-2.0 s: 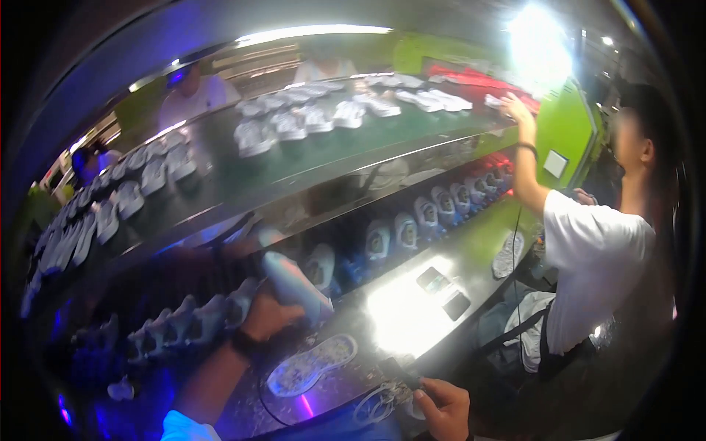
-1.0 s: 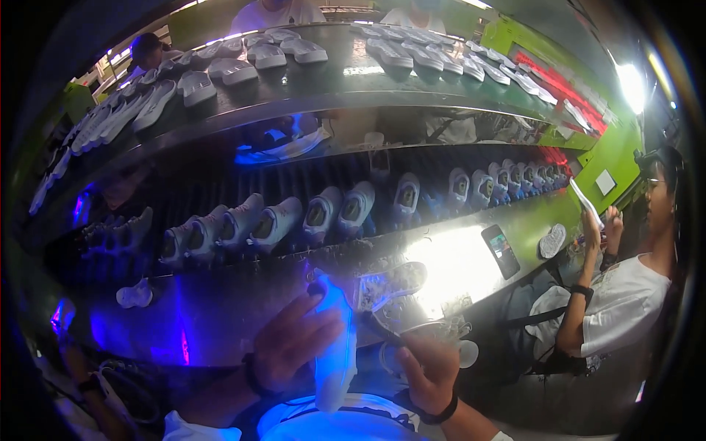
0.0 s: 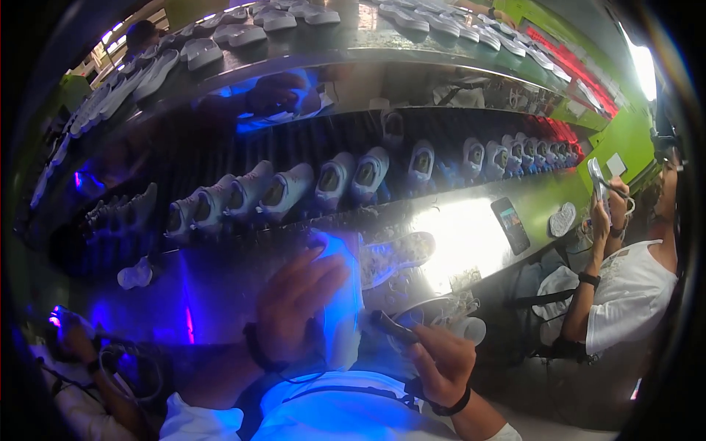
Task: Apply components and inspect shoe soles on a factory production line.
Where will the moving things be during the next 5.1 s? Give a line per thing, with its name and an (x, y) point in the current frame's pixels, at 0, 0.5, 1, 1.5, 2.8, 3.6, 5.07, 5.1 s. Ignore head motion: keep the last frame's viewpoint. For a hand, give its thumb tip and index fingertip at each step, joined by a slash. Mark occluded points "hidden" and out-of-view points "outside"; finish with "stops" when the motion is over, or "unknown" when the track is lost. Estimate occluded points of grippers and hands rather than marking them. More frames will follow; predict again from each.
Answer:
dark-handled brush: (395, 327) (383, 342) (384, 327) (372, 327) (341, 315) (337, 327) (372, 307) (380, 304)
white sneaker: (340, 300) (336, 299) (336, 305) (325, 326) (297, 315) (280, 289) (322, 307) (329, 297)
left hand: (337, 306)/(343, 272) (327, 302)/(329, 261) (316, 312)/(320, 279) (319, 349)/(323, 315) (284, 338)/(293, 275) (259, 280)/(270, 259) (319, 327)/(338, 288) (329, 309)/(346, 277)
right hand: (409, 347)/(408, 332) (394, 356)/(393, 339) (410, 343)/(411, 326) (393, 337)/(389, 317) (364, 336)/(364, 317) (366, 344)/(365, 326) (398, 318)/(400, 306) (406, 319)/(405, 308)

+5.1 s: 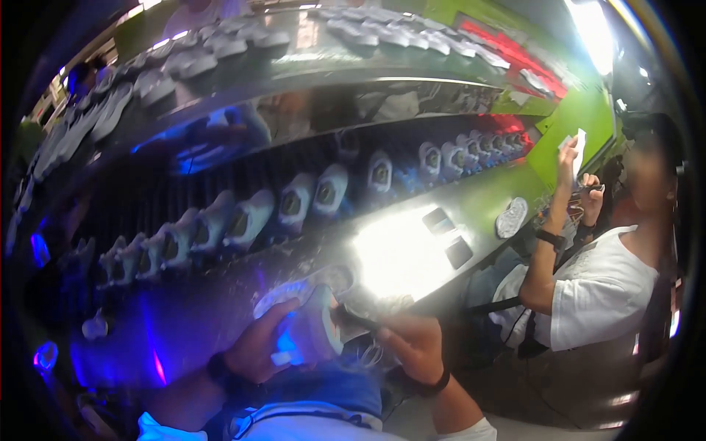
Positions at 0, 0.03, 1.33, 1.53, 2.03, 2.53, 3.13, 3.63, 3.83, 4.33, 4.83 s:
dark-handled brush: (359, 322) (366, 317) (417, 315) (424, 314) (299, 314) (254, 334) (242, 363) (250, 387) (252, 393) (247, 385) (242, 385)
white sneaker: (309, 329) (314, 318) (409, 164) stops
white sneaker: (349, 143) (349, 143) hidden hidden (229, 334) (206, 375) (202, 369) (203, 357) (205, 351) (211, 358) (209, 372)
left hand: (311, 349)/(322, 308) (317, 330)/(327, 296) (381, 139)/(376, 137) (339, 155)/(341, 151) (235, 347)/(222, 307) (206, 390)/(199, 367) (202, 385)/(198, 362) (193, 359)/(191, 335) (202, 361)/(187, 329) (194, 363)/(189, 334) (204, 391)/(201, 357)
right hand: (386, 328)/(385, 317) (393, 328)/(391, 318) (452, 334)/(452, 332) (435, 333)/(437, 329) (316, 345)/(316, 343) (271, 363)/(276, 349) (267, 387)/(269, 372) (266, 408)/(267, 393) (265, 411)/(266, 395) (274, 406)/(271, 391) (260, 401)/(257, 383)

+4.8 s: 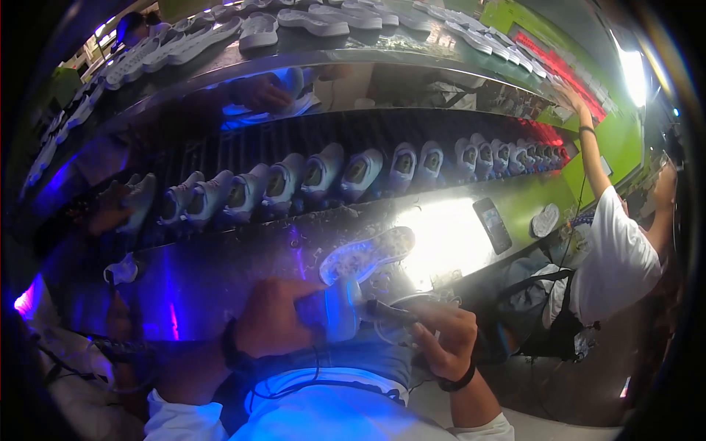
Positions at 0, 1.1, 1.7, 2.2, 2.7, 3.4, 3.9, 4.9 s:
dark-handled brush: (390, 313) (371, 301) (347, 321) (358, 304) (359, 293) (383, 281) (455, 284) (437, 316)
white sneaker: (333, 311) (305, 308) (275, 281) (275, 280) (290, 293) (312, 282) hidden hidden
left hand: (324, 333)/(329, 294) (309, 329)/(318, 289) (270, 287)/(285, 272) (264, 261)/(283, 269) (278, 281)/(302, 283) (303, 308)/(328, 298) (390, 126)/(386, 134) (405, 160)/(387, 158)
right hand: (411, 327)/(410, 308) (388, 322)/(392, 307) (372, 336)/(373, 321) (387, 323)/(386, 302) (396, 304)/(393, 280) (404, 298)/(406, 284) (468, 299)/(463, 294) (447, 326)/(446, 321)

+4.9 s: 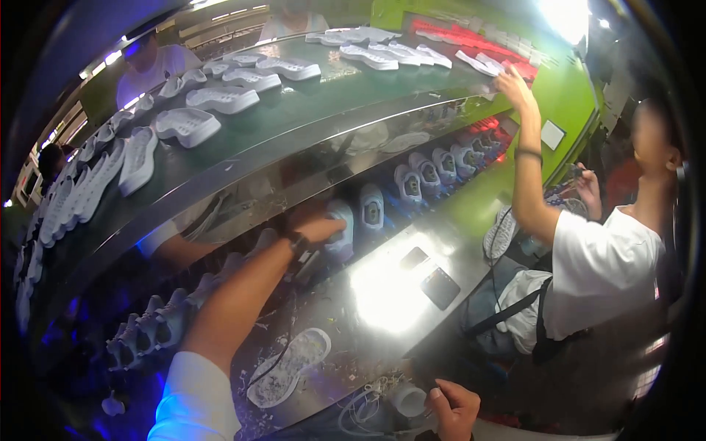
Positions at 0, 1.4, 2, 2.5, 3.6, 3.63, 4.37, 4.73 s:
dark-handled brush: (421, 380) (256, 427) (249, 439) outside outside outside outside outside
white sneaker: (340, 229) outside outside (200, 438) outside outside outside (187, 436)
left hand: (344, 225)/(328, 225) outside outside/(205, 433) (206, 432)/(194, 417) outside outside outside/(188, 419) outside/(180, 404)
right hand: (434, 388)/(432, 381) outside/(278, 434) outside outside outside outside outside outside

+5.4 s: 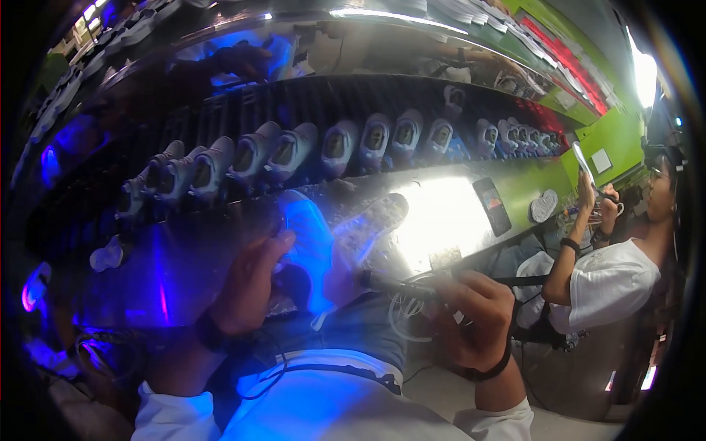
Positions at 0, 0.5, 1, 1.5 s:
dark-handled brush: (397, 287) (395, 276) (405, 275) (456, 258)
white sneaker: (311, 254) (322, 276) (325, 275) (404, 217)
left hand: (285, 247)/(297, 244) (297, 262)/(325, 274) (311, 272)/(350, 306) (396, 191)/(404, 199)
right hand: (432, 304)/(433, 279) (433, 286)/(434, 259) (426, 286)/(428, 263) (474, 278)/(464, 272)

